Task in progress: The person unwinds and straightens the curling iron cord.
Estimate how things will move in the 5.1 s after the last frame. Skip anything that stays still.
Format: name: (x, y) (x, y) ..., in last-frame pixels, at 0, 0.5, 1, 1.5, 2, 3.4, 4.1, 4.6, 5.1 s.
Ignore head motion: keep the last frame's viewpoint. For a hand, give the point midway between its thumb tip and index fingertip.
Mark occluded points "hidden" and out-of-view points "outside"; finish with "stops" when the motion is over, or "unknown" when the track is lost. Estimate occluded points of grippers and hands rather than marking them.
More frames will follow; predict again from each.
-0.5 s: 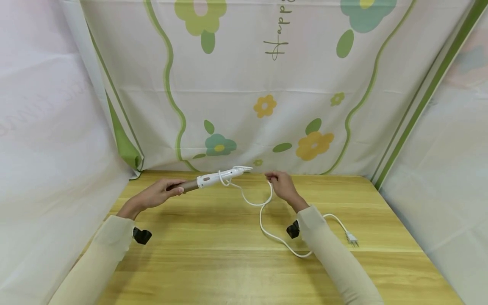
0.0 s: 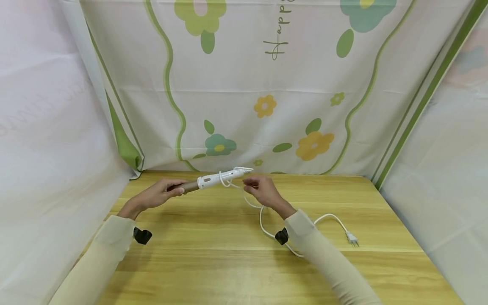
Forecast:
white curling iron: (210, 180) (209, 182) (204, 184) (182, 184) (177, 195) (155, 204) (153, 202) stops
white power cord with plug: (262, 208) (259, 208) (265, 202) (266, 201) (265, 202) (268, 192) (268, 201) (291, 196) (294, 190)
left hand: (186, 189) (184, 189) (178, 196) (160, 203) (153, 218) (139, 224) stops
right hand: (243, 186) (241, 186) (254, 170) (264, 171) (261, 178) (245, 192) (280, 213) (316, 210) (335, 208)

